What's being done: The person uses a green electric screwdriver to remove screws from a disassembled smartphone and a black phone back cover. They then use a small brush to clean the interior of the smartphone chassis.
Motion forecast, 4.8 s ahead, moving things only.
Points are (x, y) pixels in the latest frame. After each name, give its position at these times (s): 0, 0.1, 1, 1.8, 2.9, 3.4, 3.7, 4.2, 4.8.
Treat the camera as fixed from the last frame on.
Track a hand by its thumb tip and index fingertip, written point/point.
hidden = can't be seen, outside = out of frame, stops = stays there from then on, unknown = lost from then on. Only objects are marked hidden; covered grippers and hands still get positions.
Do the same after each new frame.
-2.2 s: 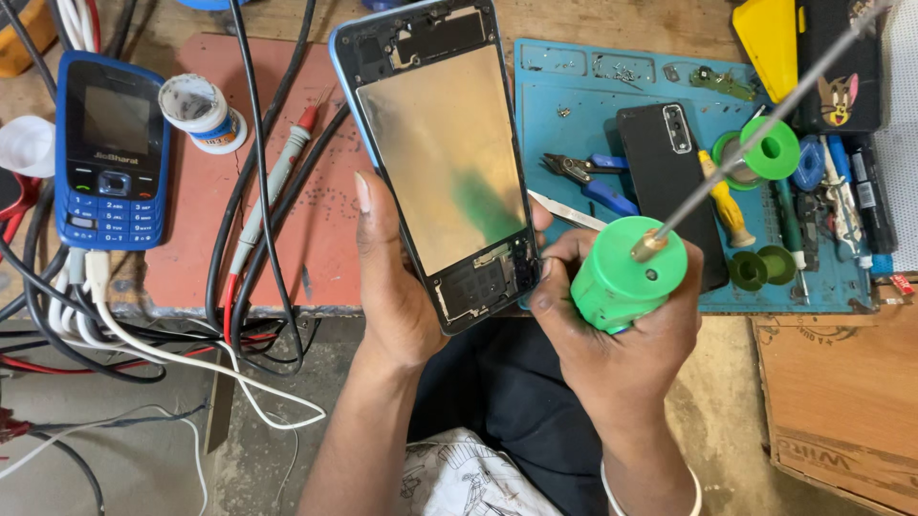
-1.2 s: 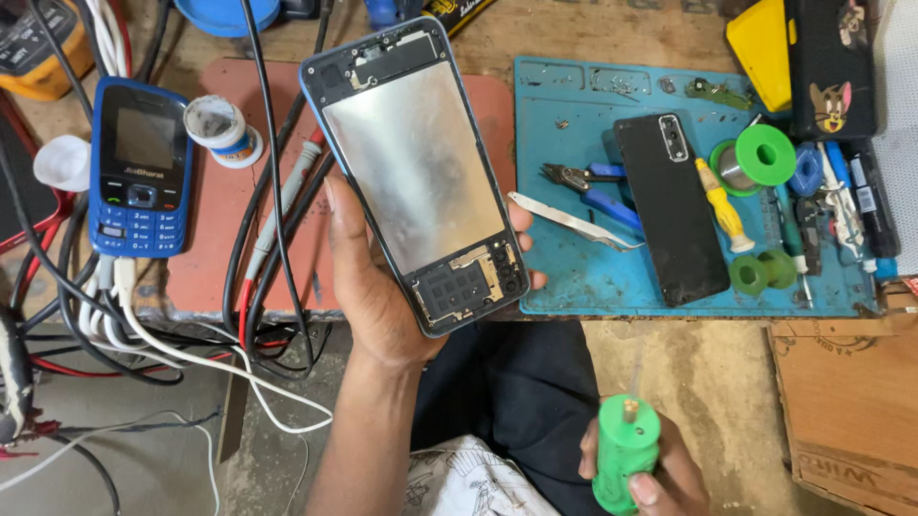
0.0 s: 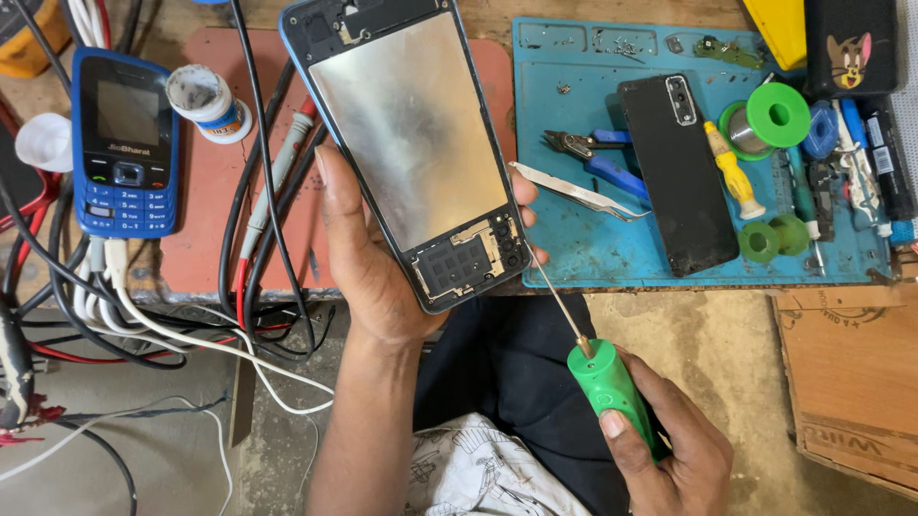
disassembled blue smartphone chassis: (409, 138) (418, 138) (441, 138) (431, 133) (433, 137) (434, 131) (433, 129) (440, 136) (445, 139)
green electric screwdriver: (612, 397) (615, 394) (636, 396) (615, 366) (603, 374) (601, 364) (600, 355) (600, 344) (602, 335)
left hand: (309, 169)/(469, 141) (317, 167)/(471, 142) (325, 173)/(508, 141) (322, 168)/(499, 111) (322, 104)/(468, 80) (316, 95)/(469, 58) (318, 92)/(468, 53) (325, 101)/(480, 64) (336, 100)/(487, 68)
right hand: (611, 412)/(629, 354) (612, 410)/(629, 352) (635, 415)/(646, 349) (619, 382)/(633, 324) (606, 387)/(615, 332) (607, 375)/(613, 320) (604, 363)/(615, 310) (610, 353)/(616, 300) (614, 346)/(619, 296)

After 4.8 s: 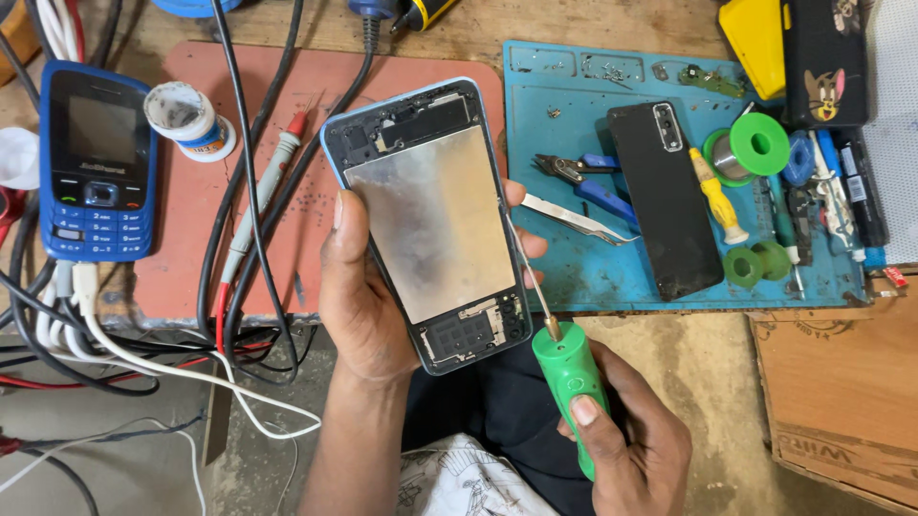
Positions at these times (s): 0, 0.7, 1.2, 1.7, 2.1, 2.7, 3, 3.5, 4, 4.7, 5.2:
disassembled blue smartphone chassis: (430, 226) (442, 236) (412, 219) (439, 228) (443, 227) (447, 236) (449, 235) (452, 235) (475, 252) (448, 279) (425, 289)
green electric screwdriver: (572, 384) (572, 372) (582, 402) (579, 373) (578, 363) (574, 349) (575, 342) (586, 329) (660, 316) (708, 334) (693, 342)
left hand: (333, 198)/(469, 161) (350, 203)/(485, 168) (304, 195)/(438, 158) (341, 201)/(478, 159) (347, 200)/(483, 163) (361, 206)/(492, 174) (363, 204)/(492, 173) (367, 205)/(491, 168) (392, 218)/(514, 187) (360, 267)/(508, 228) (343, 272)/(506, 199)
right hand: (582, 398)/(589, 345) (577, 385)/(584, 331) (589, 418)/(595, 362) (590, 387)/(590, 334) (588, 375)/(589, 323) (586, 360)/(590, 309) (587, 352)/(592, 302) (595, 344)/(604, 293) (658, 336)/(679, 281) (703, 363)/(723, 301) (683, 361)/(706, 300)

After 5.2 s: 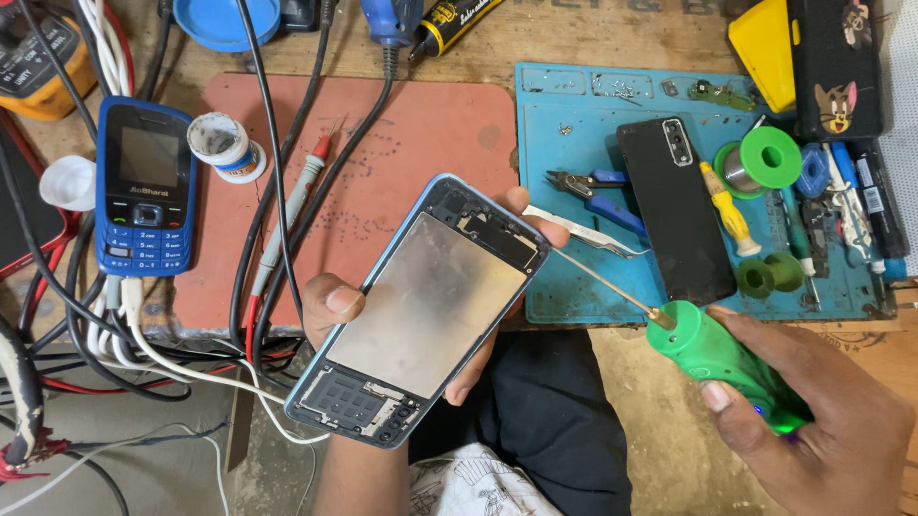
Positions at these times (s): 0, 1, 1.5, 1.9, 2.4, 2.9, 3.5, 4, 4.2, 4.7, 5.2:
green electric screwdriver: (721, 364) (691, 344) (675, 337) (684, 348) (679, 344) (666, 331) (643, 331) (635, 332) (639, 329) (658, 340) (678, 359)
left hand: (335, 290)/(512, 210) (338, 291)/(518, 214) (347, 294)/(516, 210) (339, 280)/(506, 195) (347, 288)/(513, 196) (356, 300)/(515, 213) (360, 299)/(520, 206) (360, 293)/(515, 209) (363, 295)/(517, 207) (357, 293)/(513, 210) (354, 296)/(505, 203)
right hand: (711, 385)/(735, 318) (683, 365)/(705, 305) (668, 358)/(689, 301) (679, 368)/(699, 311) (672, 364)/(692, 305) (655, 353)/(677, 293) (632, 351)/(656, 291) (626, 351)/(647, 293) (632, 349)/(650, 291) (647, 358)/(667, 302) (673, 375)/(689, 320)

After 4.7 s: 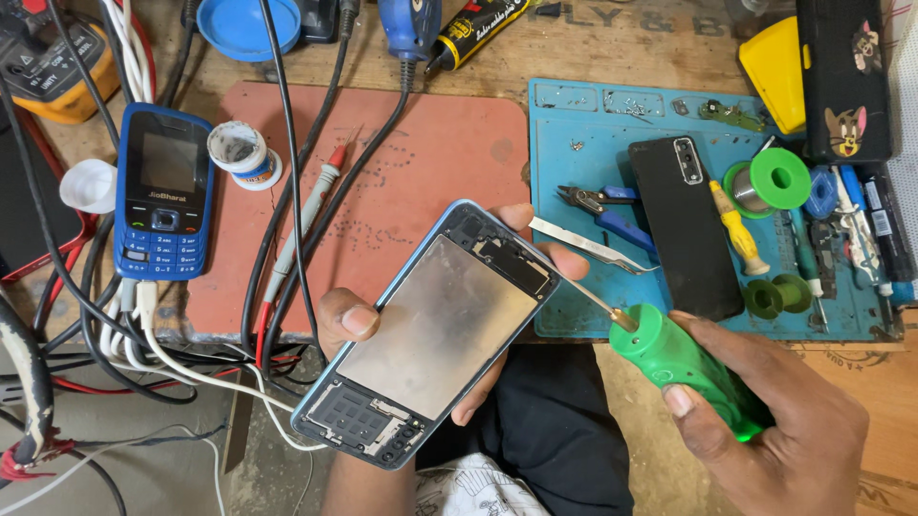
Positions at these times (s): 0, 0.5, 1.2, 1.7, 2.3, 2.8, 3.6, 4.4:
disassembled blue smartphone chassis: (435, 331) (431, 330) (434, 336) (434, 330) (430, 299) (463, 171) (362, 103) (334, 100)
green electric screwdriver: (683, 367) (703, 388) (692, 390) (678, 375) (668, 317) (657, 365) (534, 399) (509, 385)
left hand: (346, 309)/(527, 218) (344, 312)/(517, 210) (353, 316)/(523, 236) (354, 314)/(519, 212) (348, 278)/(533, 199) (367, 133)/(506, 122) (233, 138)/(389, 68) (169, 203)/(334, 59)
right hand: (670, 386)/(692, 325) (697, 405)/(715, 344) (684, 409)/(702, 348) (668, 394)/(685, 334) (667, 349)/(675, 286) (662, 395)/(658, 318) (519, 409)/(533, 346) (485, 398)/(508, 329)

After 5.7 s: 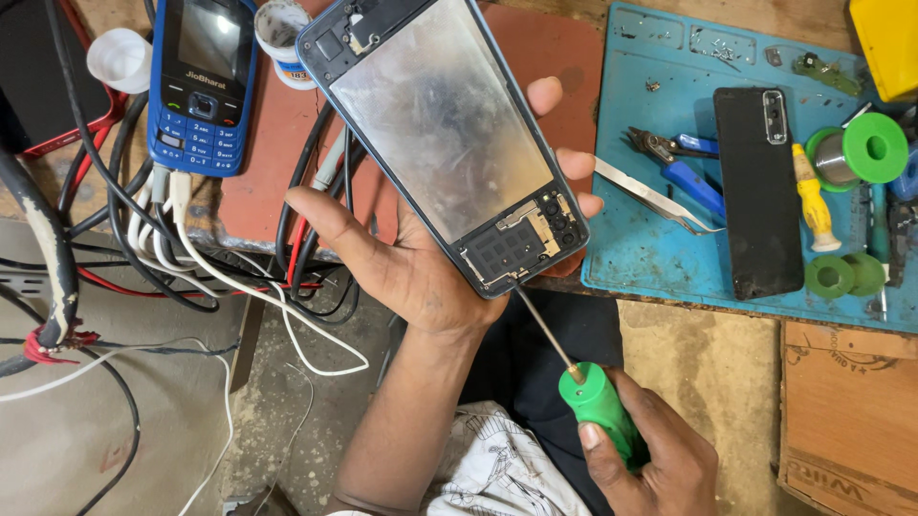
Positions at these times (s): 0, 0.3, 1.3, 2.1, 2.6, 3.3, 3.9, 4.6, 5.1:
disassembled blue smartphone chassis: (446, 126) (446, 126) (428, 132) (445, 146) (553, 254) (509, 233) (511, 211) (502, 201) (507, 203)
green electric screwdriver: (600, 413) (579, 417) outside (793, 0) stops
slim teal precision screwdriver: (881, 236) (881, 236) (881, 236) (881, 236) (881, 236) (881, 236) outside (714, 155) (690, 150)
left hand: (287, 216)/(459, 78) (291, 218)/(458, 79) (278, 202)/(434, 71) (321, 189)/(465, 119) (554, 293)/(603, 255) (524, 300)/(536, 178) (576, 274)/(498, 135) (602, 287)/(569, 179) (603, 288)/(574, 176)
right hand: (587, 424)/(607, 369) (570, 428)/(594, 374) outside outside (874, 232)/outside outside outside (668, 178)/(808, 125) (647, 179)/(749, 106)

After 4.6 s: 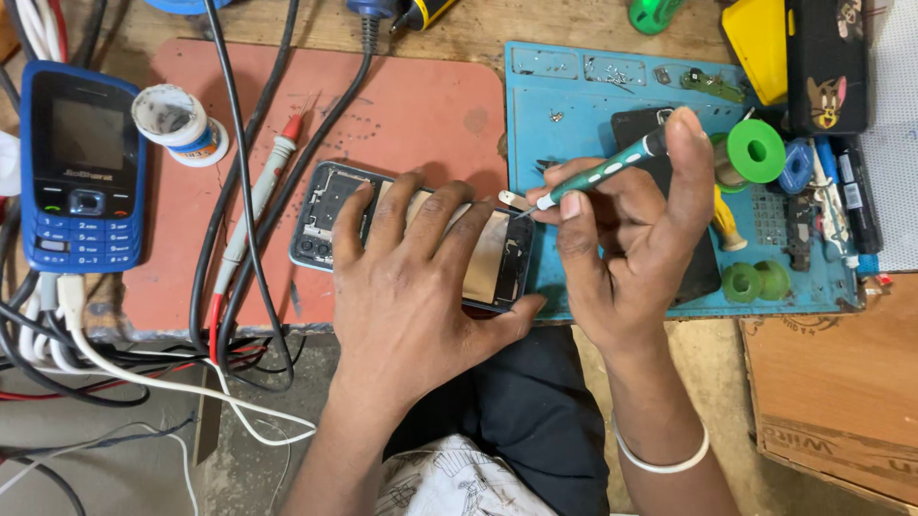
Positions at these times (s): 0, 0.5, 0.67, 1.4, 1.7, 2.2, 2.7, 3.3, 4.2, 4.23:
slim teal precision screwdriver: (602, 171) (577, 170) (581, 176) (582, 162) (567, 166) (562, 170) (575, 158) (648, 149) (866, 255) (808, 270)
black phone back cover: (666, 204) (666, 204) (666, 204) (666, 204) (666, 204) (666, 204) (666, 204) (666, 204) (768, 135) (702, 139)
left hand: (532, 308)/(480, 205) (533, 309)/(484, 202) (535, 306)/(483, 203) (524, 216)/(507, 205) (517, 224)/(520, 194) (515, 217)/(506, 199) (535, 223)/(487, 178) (535, 239)/(509, 198) (607, 253)/(558, 178) (617, 252)/(561, 171)
right hand: (571, 195)/(682, 132) (550, 198)/(623, 121) (555, 200)/(630, 125) (546, 198)/(634, 116) (543, 214)/(622, 112) (521, 206)/(610, 107) (541, 191)/(627, 102) (632, 165)/(751, 85) (754, 245)/(776, 219) (709, 265)/(732, 241)

